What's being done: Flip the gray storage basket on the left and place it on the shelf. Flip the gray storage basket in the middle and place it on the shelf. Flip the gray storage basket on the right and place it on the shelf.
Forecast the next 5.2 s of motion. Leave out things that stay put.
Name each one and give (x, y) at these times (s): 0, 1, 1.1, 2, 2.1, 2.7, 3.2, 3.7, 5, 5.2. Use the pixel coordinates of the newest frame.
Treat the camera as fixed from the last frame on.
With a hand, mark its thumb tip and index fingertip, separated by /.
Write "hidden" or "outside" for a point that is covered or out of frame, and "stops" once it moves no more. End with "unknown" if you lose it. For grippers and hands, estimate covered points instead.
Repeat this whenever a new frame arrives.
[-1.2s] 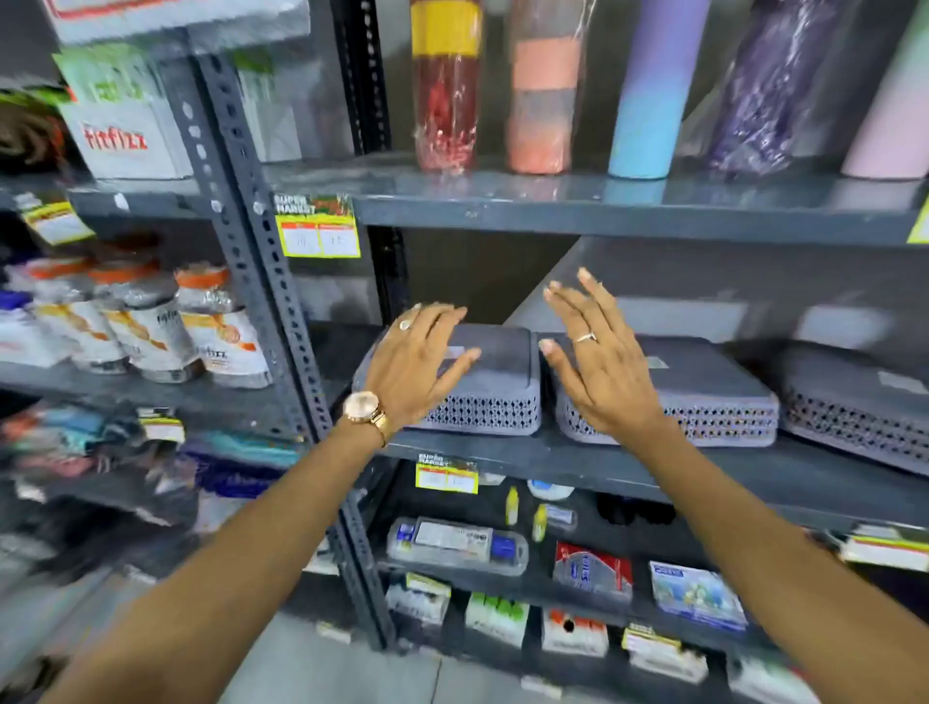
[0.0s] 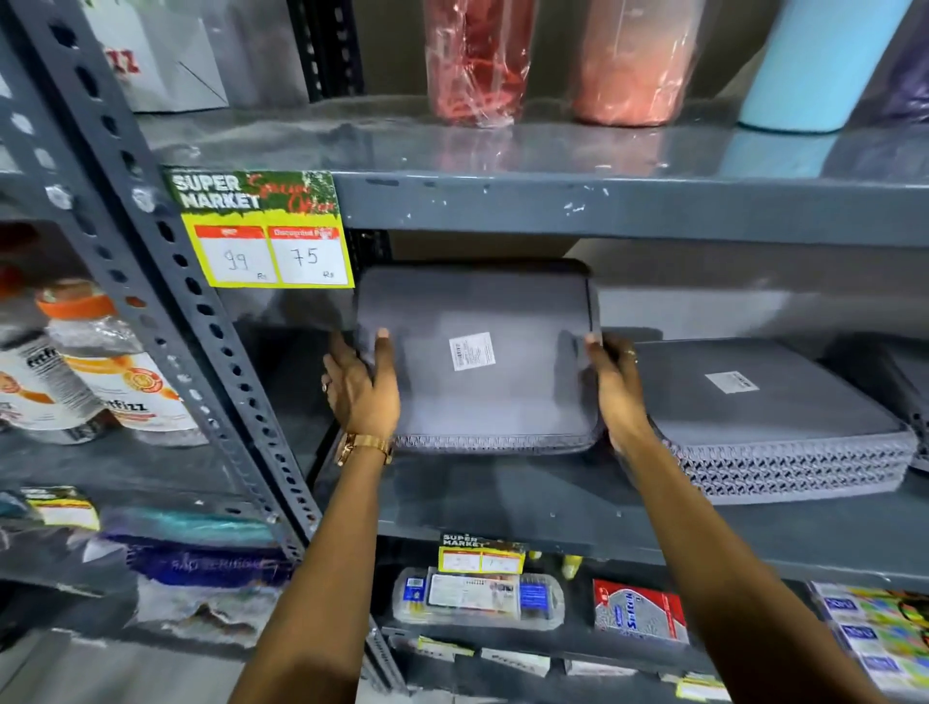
gray perforated storage basket: (476, 357) (482, 414) (480, 416) (384, 409) stops
gray perforated storage basket: (762, 414) (762, 414) (762, 414) (749, 420) (753, 421) (833, 350) (787, 432) (839, 439) outside outside
gray perforated storage basket: (893, 385) (893, 385) (893, 385) (893, 385) (893, 385) (893, 385) (893, 385) outside (819, 354) (810, 373)
left hand: (381, 335)/(336, 328) (354, 444)/(340, 426) (364, 451)/(335, 420) (690, 394)/(644, 389) (714, 376)/(654, 396) (691, 301)/(643, 325) (671, 457)/(663, 458) (718, 457)/(673, 439) outside outside
right hand: (586, 340)/(585, 343) (613, 428)/(616, 418) (608, 432)/(613, 423) (840, 400)/(852, 398) (848, 411)/(852, 407) outside/(925, 340) (914, 438)/(887, 429) outside outside outside

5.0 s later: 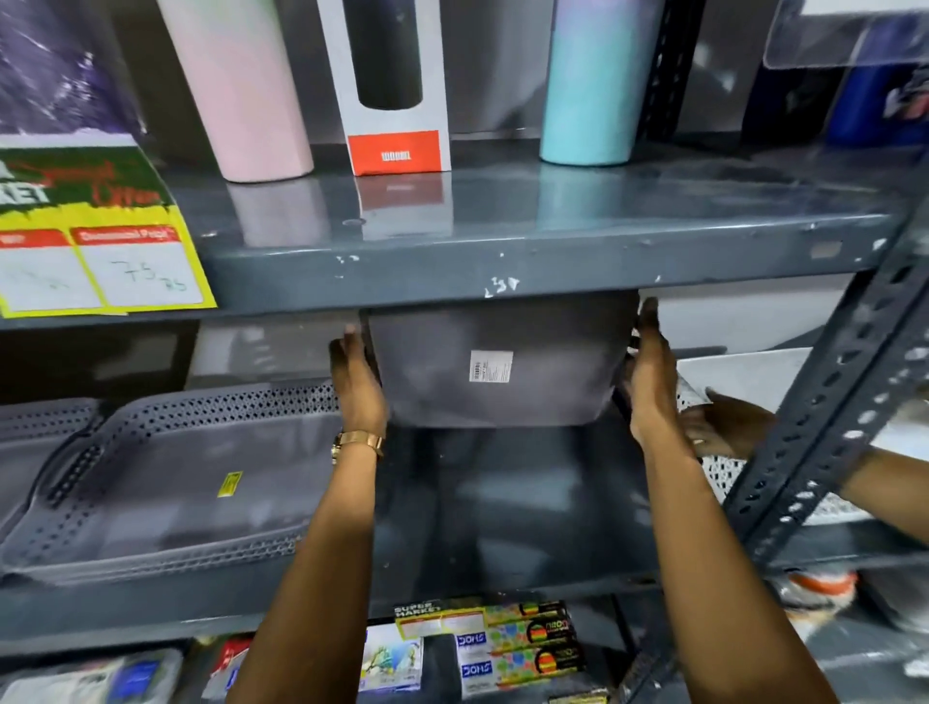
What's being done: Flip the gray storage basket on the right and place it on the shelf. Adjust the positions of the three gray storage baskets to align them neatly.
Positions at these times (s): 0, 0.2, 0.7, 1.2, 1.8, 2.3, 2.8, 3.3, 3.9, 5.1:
gray perforated storage basket: (29, 462) (29, 462) (29, 462) (29, 462) outside (21, 479) (55, 458) (9, 501) (19, 490) (19, 500)
gray perforated storage basket: (189, 479) (189, 479) (189, 479) (164, 485) (137, 498) (114, 484) (132, 465) (93, 529) (95, 519) (71, 534)
gray perforated storage basket: (501, 363) (501, 383) (498, 442) (505, 441) (507, 444) (498, 438) (498, 425) (520, 474) (513, 471) (510, 475)
left hand: (352, 318)/(372, 337) (322, 337)/(345, 347) (373, 475)/(366, 449) (327, 464)/(314, 449) (39, 527)/(15, 521) (36, 508)/(31, 496) (53, 490)/(50, 477) (4, 554)/(6, 526) (7, 543)/(10, 507) outside
right hand: (650, 293)/(605, 319) (660, 333)/(632, 352) (624, 462)/(625, 437) (476, 445)/(502, 425) (325, 487)/(362, 485) (330, 474)/(354, 472) (332, 456)/(352, 457) (331, 516)/(355, 507) (322, 508)/(349, 500) (319, 515)/(356, 498)

